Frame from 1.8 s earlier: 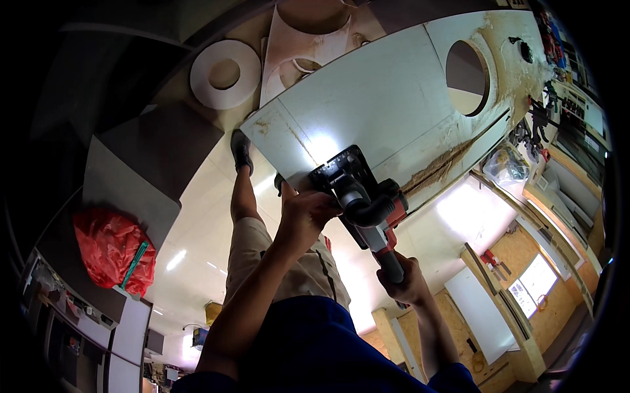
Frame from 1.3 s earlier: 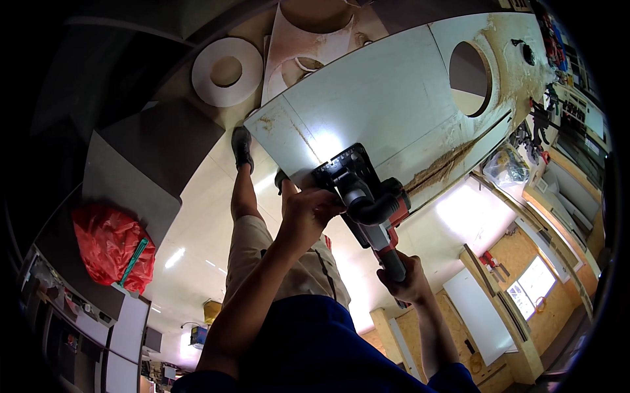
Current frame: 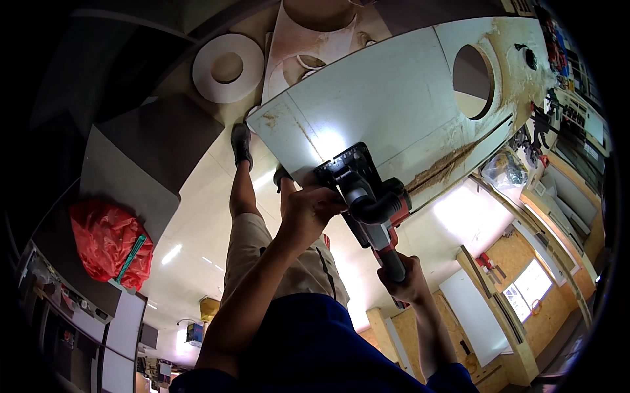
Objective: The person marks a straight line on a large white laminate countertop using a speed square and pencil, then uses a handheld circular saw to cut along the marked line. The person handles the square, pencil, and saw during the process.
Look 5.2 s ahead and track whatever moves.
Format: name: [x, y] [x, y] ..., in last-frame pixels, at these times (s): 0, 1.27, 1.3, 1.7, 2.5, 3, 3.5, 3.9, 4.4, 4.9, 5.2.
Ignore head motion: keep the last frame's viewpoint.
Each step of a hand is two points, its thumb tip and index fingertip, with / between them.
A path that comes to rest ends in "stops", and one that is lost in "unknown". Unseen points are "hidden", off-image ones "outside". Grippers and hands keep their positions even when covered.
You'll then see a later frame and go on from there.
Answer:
red and black cordless circular saw: [365, 200] [366, 200] [365, 201] [366, 200] [368, 201] [370, 201] [376, 205] [382, 204] stops
left hand: [340, 206]/[337, 203] [344, 208]/[340, 204] [342, 208]/[339, 204] [341, 208]/[342, 201] [342, 207]/[342, 201] [345, 206]/[343, 201] [343, 203]/[342, 200] [358, 197]/[353, 194] [361, 195]/[354, 190] stops
right hand: [383, 272]/[386, 267] [382, 271]/[388, 260] [383, 271]/[388, 260] [383, 272]/[388, 261] [384, 271]/[390, 266] [384, 271]/[389, 264] [388, 270]/[390, 263] [396, 259]/[401, 259] [405, 255]/[409, 254] stops

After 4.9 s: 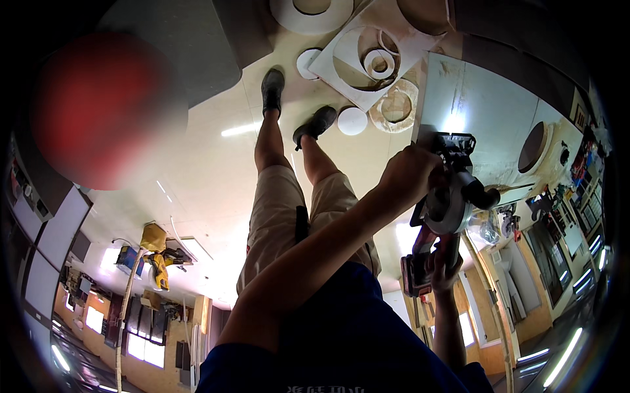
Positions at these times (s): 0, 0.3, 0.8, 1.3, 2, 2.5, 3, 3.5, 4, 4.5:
red and black cordless circular saw: [449, 198] [449, 197] [449, 197] [449, 196] [448, 196] [449, 195] [438, 192] [438, 190] stops
left hand: [442, 180]/[438, 173] [444, 178]/[439, 171] [443, 178]/[440, 170] [443, 178]/[438, 171] [442, 176]/[438, 169] [442, 175]/[439, 168] [426, 176]/[428, 172] [427, 176]/[431, 171] [425, 175]/[431, 171] [420, 176]/[426, 171]
right hand: [437, 252]/[436, 247] [437, 250]/[435, 251] [436, 249]/[434, 250] [436, 248]/[435, 252] [435, 246]/[434, 252] [435, 245]/[435, 249] [421, 253]/[422, 248] stops

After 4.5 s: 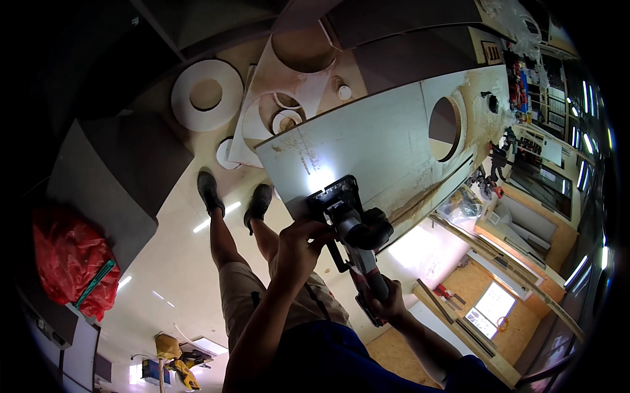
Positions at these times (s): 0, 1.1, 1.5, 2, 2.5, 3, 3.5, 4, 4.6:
red and black cordless circular saw: [350, 234] [349, 231] [348, 230] [348, 228] [347, 226] [346, 223] [346, 221] [344, 218] [341, 214]
left hand: [326, 236]/[329, 230] [325, 233]/[326, 227] [323, 228]/[326, 225] [323, 230]/[327, 223] [321, 228]/[324, 222] [313, 223]/[319, 219] [312, 221]/[318, 216] [315, 220]/[316, 215] [311, 215]/[310, 209]

